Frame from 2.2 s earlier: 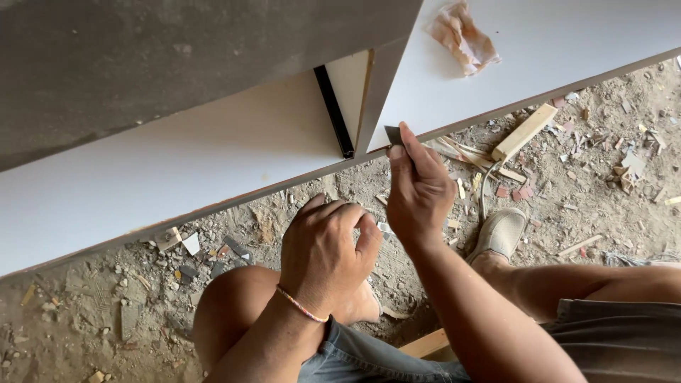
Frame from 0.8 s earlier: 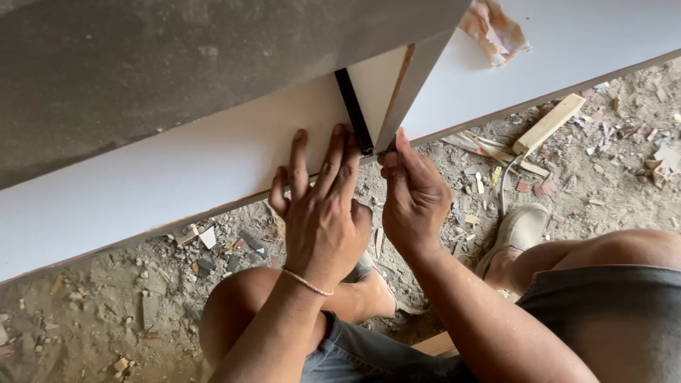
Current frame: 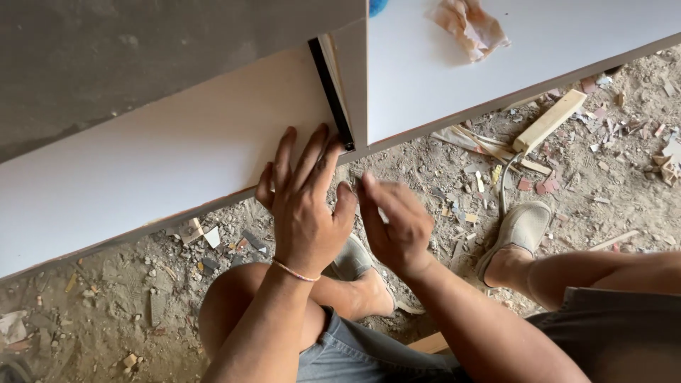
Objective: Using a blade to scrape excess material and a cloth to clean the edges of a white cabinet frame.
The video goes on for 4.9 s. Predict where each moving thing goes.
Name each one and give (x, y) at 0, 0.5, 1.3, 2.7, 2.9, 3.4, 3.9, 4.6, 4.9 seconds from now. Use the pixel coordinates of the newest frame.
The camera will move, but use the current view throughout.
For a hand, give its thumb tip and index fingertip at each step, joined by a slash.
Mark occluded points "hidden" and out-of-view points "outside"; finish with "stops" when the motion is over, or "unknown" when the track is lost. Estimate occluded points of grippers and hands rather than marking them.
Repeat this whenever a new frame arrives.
small metal utility blade: (407, 138) (425, 139) (356, 140) (443, 126) (515, 93) (583, 28) (593, 39) stops
stained pinkish-white cloth: (469, 28) (469, 28) (469, 28) (469, 28) (469, 28) (469, 28) (480, 70) (493, 123) (463, 140)
left hand: (344, 187)/(336, 137) (366, 147)/(330, 130) (340, 152)/(325, 145) (359, 142)/(318, 133) (354, 169)/(331, 165) (492, 194)/(471, 127) (436, 191)/(442, 137) (401, 191)/(391, 138) (414, 184)/(423, 130)
right hand: (369, 184)/(374, 165) (417, 154)/(433, 129) (360, 150)/(364, 125) (446, 140)/(453, 119) (516, 114)/(530, 90) (636, 12)/outside (435, 106)/(424, 103) (471, 112)/(465, 105) (455, 116)/(457, 124)

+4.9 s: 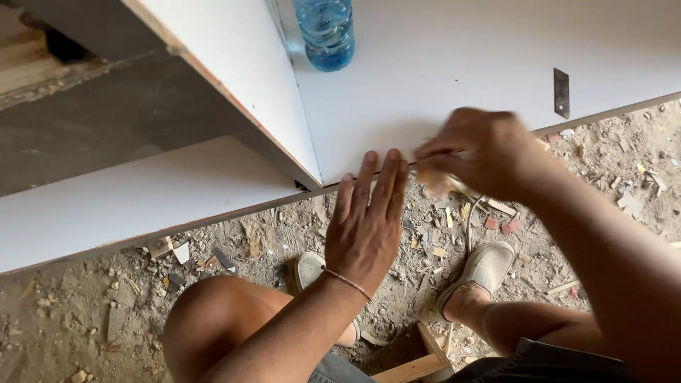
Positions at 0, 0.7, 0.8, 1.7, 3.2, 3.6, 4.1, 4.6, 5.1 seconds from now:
stained pinkish-white cloth: (434, 176) (663, 210) (642, 211) (520, 125) (400, 163) (420, 153) (559, 181) outside (645, 238)
left hand: (390, 211)/(400, 161) (420, 196)/(432, 151) (397, 218)/(372, 167) (373, 206)/(385, 157) (379, 242)/(346, 193) (338, 254)/(303, 214) (404, 182)/(355, 129) (535, 247)/(522, 262) (506, 127)/(440, 56)
right hand: (430, 150)/(432, 157) (646, 189)/(633, 185) (680, 193)/(639, 173) (532, 123)/(528, 122) (398, 176)/(394, 167) (421, 168)/(413, 162) (392, 234)/(384, 221) outside/(673, 202) outside/(660, 209)

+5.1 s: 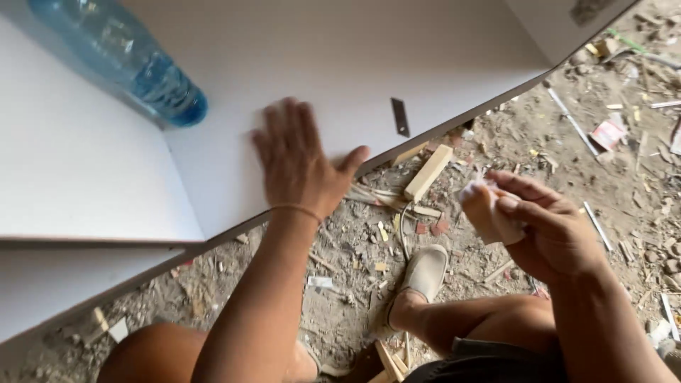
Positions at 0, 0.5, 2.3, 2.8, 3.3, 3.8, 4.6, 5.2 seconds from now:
small metal utility blade: (400, 117) hidden hidden hidden (525, 237) (408, 330) (255, 252) (236, 266)
stained pinkish-white cloth: (490, 211) (577, 212) hidden hidden hidden hidden hidden hidden
left hand: (364, 148)/(300, 102) (496, 155)/(503, 95) (425, 243)/(376, 187) (382, 180)/(336, 156) (334, 264)/(286, 228) outside/(393, 353) (238, 313)/(247, 320) (252, 311)/(250, 294)
right hand: (511, 201)/(494, 185) (608, 207)/(593, 193) unknown

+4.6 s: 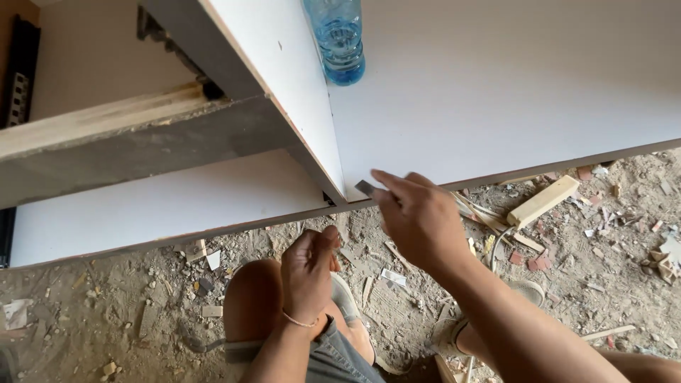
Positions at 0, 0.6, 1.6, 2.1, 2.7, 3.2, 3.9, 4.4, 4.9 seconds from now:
small metal utility blade: (367, 189) (353, 200) (356, 189) (342, 198) (345, 199) (353, 223) (404, 157) (418, 132) (418, 132)
stained pinkish-white cloth: hidden hidden (361, 230) (341, 237) (356, 240) (367, 265) (396, 207) (384, 142) (365, 176)
left hand: (336, 236)/(340, 245) (347, 239)/(348, 226) (340, 235)/(345, 228) (340, 236)/(347, 231) (340, 231)/(345, 225) (338, 209)/(324, 197) (352, 197)/(321, 182) (334, 182)/(319, 180) (166, 17)/outside
right hand: (381, 196)/(375, 181) (357, 204)/(355, 205) (360, 205)/(367, 181) (346, 213)/(349, 192) (362, 204)/(357, 192) (365, 229)/(366, 213) (400, 174)/(414, 158) (393, 162)/(406, 142) (357, 187)/(359, 180)

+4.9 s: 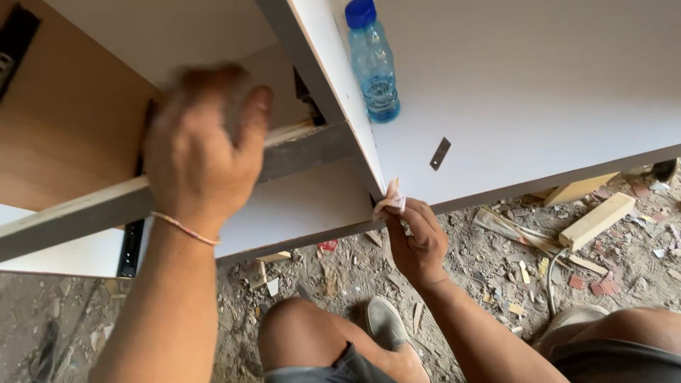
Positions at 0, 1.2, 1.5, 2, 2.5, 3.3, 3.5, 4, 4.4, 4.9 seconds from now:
stained pinkish-white cloth: (390, 201) hidden outside hidden hidden (559, 183) (470, 188) (471, 187) (430, 128) (453, 245)
left hand: (251, 94)/(237, 80) (291, 146)/(289, 147) (290, 164)/(284, 159) (310, 163)/(313, 151) (329, 182)/(329, 162) (296, 146)/(299, 140) (287, 152)/(288, 145) (276, 136)/(282, 132) (288, 114)/(293, 109) (310, 143)/(310, 120)
right hand: (383, 210)/(385, 204) (367, 173)/(396, 59) (392, 231)/(417, 127) (390, 264)/(431, 161) (364, 225)/(398, 92) (337, 255)/(394, 160) (346, 252)/(404, 196) (393, 221)/(412, 189) (400, 134)/(385, 132) (470, 225)/(462, 235)

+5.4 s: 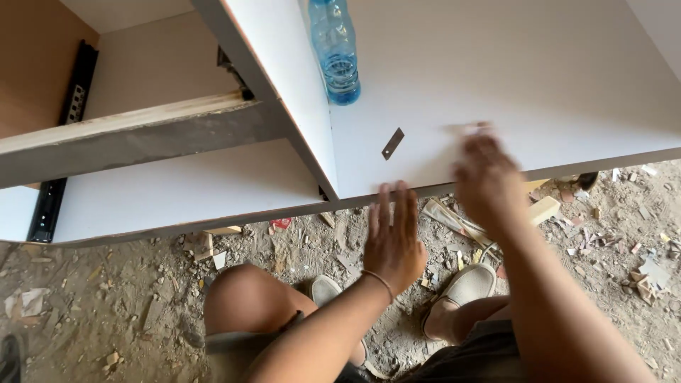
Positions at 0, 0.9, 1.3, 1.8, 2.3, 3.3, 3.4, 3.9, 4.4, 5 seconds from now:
small metal utility blade: (393, 144) (393, 144) (412, 159) (415, 193) (382, 177) (301, 210) (301, 210) (268, 197) (280, 216) (262, 212)
stained pinkish-white cloth: (476, 133) (460, 166) (549, 220) stops
left hand: (417, 239)/(401, 188) (444, 228)/(428, 181) (400, 252)/(396, 209) (350, 207)/(241, 200) (237, 105)/(226, 155) (233, 95)/(238, 115) (233, 100)/(241, 119) (237, 105)/(240, 124) (237, 105)/(241, 128) (242, 109)/(246, 139)
right hand: (461, 162)/(461, 151) (458, 155)/(458, 155) (400, 186)/(404, 168) (425, 195)/(424, 179) (390, 178)/(395, 169) (329, 195)/(317, 189) (325, 190)/(314, 186) (312, 178)/(300, 173) (311, 188)/(302, 185) (304, 180)/(292, 179)

